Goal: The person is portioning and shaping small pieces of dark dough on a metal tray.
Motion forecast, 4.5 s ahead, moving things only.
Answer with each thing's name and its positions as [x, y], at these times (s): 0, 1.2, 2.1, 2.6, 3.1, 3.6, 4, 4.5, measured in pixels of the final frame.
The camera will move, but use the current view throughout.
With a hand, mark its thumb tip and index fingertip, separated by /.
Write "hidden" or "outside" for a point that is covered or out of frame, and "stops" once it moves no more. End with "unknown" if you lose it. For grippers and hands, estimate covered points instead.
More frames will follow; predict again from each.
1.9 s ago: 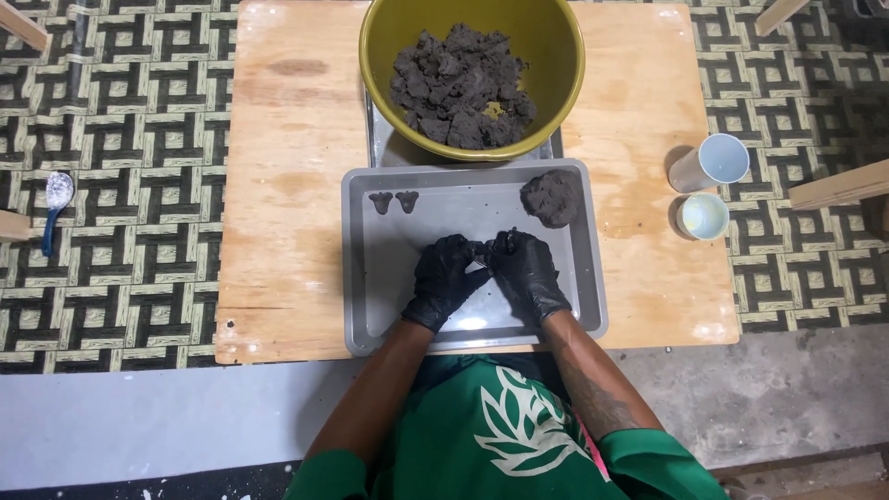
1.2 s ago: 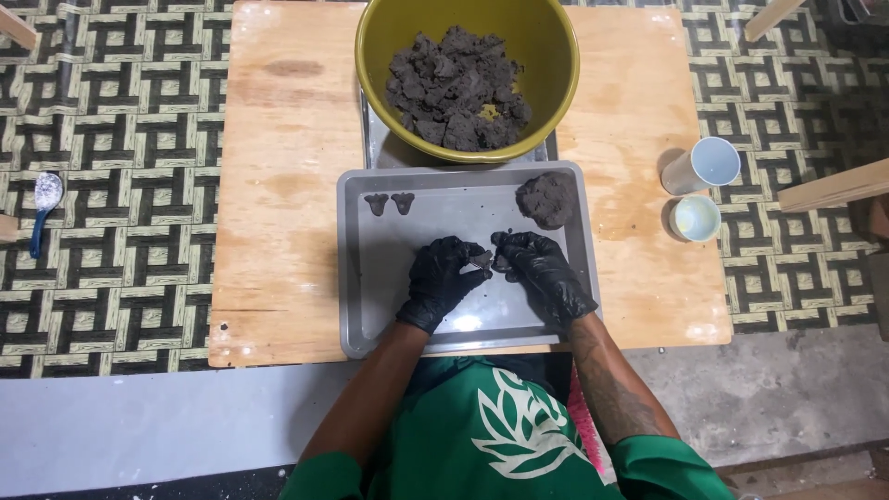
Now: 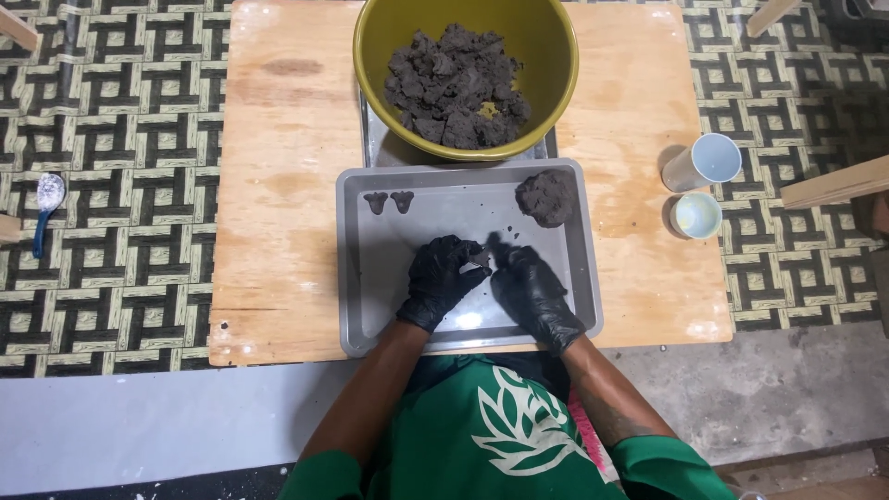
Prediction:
left hand: [485, 269]/[478, 253] [486, 270]/[480, 253] [471, 273]/[466, 244] [415, 245]/[402, 218] [452, 250]/[451, 225] [476, 265]/[479, 249] stops
right hand: [495, 274]/[489, 255] [533, 252]/[550, 231] [482, 247]/[476, 234] [439, 242]/[437, 244] [474, 235]/[470, 221] [485, 255]/[487, 242] [484, 253]/[482, 243] [482, 257]/[484, 250]

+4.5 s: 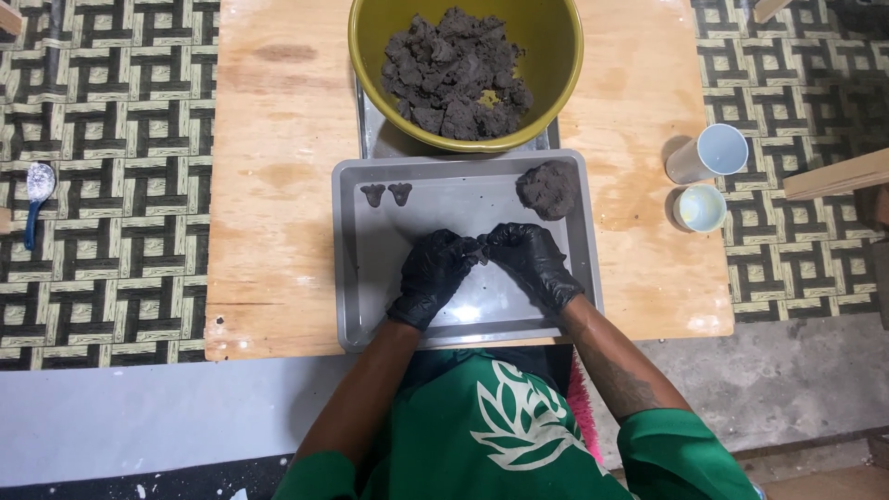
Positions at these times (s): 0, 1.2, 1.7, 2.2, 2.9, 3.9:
left hand: [474, 258]/[478, 246] [471, 259]/[471, 249] [469, 261]/[468, 249] [470, 260]/[465, 255] [429, 243]/[439, 218] [435, 239]/[445, 223]
right hand: [482, 250]/[483, 244] [471, 280]/[474, 228] [471, 294]/[472, 239] [470, 303]/[474, 245] [472, 297]/[475, 235] [466, 300]/[462, 242]

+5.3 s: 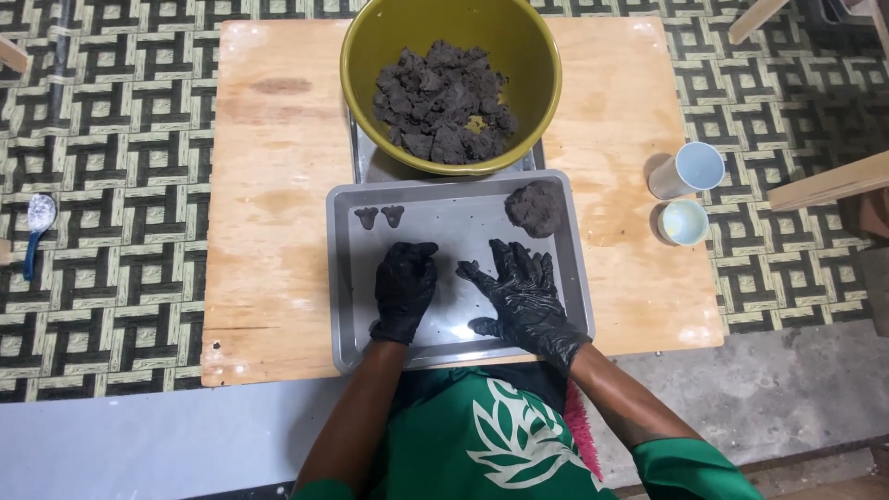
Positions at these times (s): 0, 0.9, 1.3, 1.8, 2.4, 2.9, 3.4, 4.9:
left hand: [428, 257]/[435, 246] [440, 264]/[444, 251] [465, 280]/[464, 268] [468, 278]/[461, 273] [471, 266]/[461, 268] [465, 260]/[462, 259] [457, 278]/[472, 251] [474, 289]/[478, 262]
right hand: [468, 328]/[463, 261] [463, 317]/[462, 259] [462, 283]/[463, 259] [469, 286]/[468, 256] [468, 286]/[469, 266] [463, 288]/[472, 241] [506, 251]/[495, 234] [477, 289]/[473, 268]

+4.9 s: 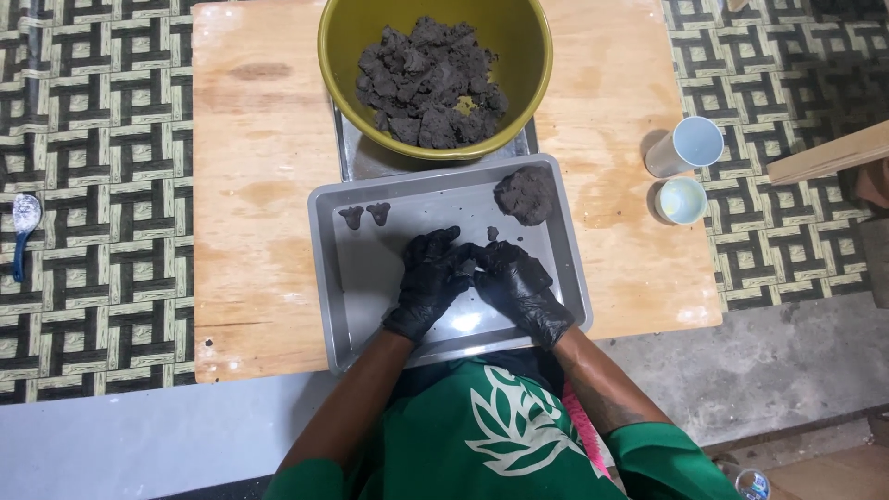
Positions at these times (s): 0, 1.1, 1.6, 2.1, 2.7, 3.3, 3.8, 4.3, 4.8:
small dark dough piece in a metal cutter: [468, 264] [469, 258] [472, 255] [488, 238] [477, 249] [471, 249] [472, 254] [441, 234] [426, 235]
left hand: [468, 275]/[472, 247] [434, 259]/[431, 240] [456, 273]/[460, 229] [476, 265]/[479, 234] [488, 261]/[464, 226] [479, 258]/[464, 224] [482, 262]/[473, 235] [450, 250]/[445, 235] [438, 250]/[424, 231]
right hand: [471, 275]/[467, 254] [469, 277]/[466, 237] [469, 259]/[471, 246] [483, 234]/[490, 224] [487, 243]/[473, 234] [488, 238]/[472, 239] [473, 241]/[472, 231] [451, 230]/[459, 205] [448, 247]/[448, 236]

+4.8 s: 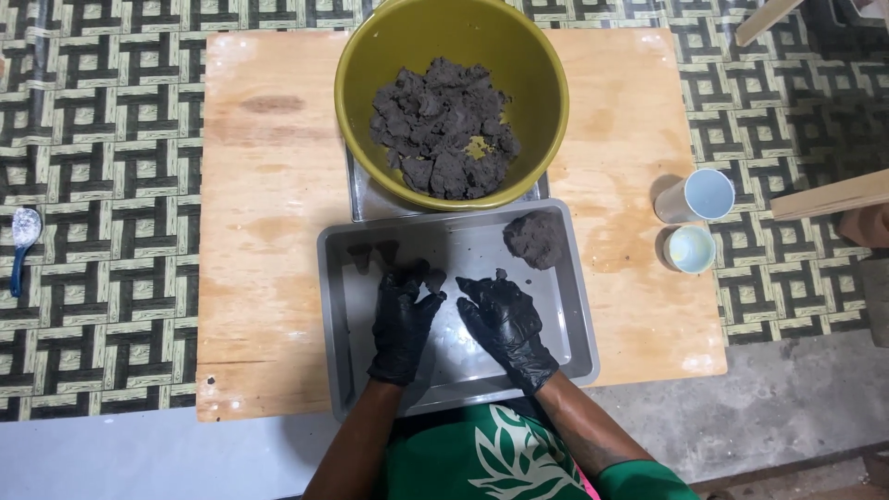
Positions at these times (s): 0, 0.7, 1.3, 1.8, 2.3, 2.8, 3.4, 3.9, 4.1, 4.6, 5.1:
right hand: [458, 302]/[458, 289] [455, 306]/[455, 297] [448, 304]/[450, 292] [450, 305]/[448, 287] [446, 307]/[446, 291] [446, 310]/[447, 292] [444, 308]/[450, 296] [442, 308]/[445, 292] [444, 293]/[450, 267] stops

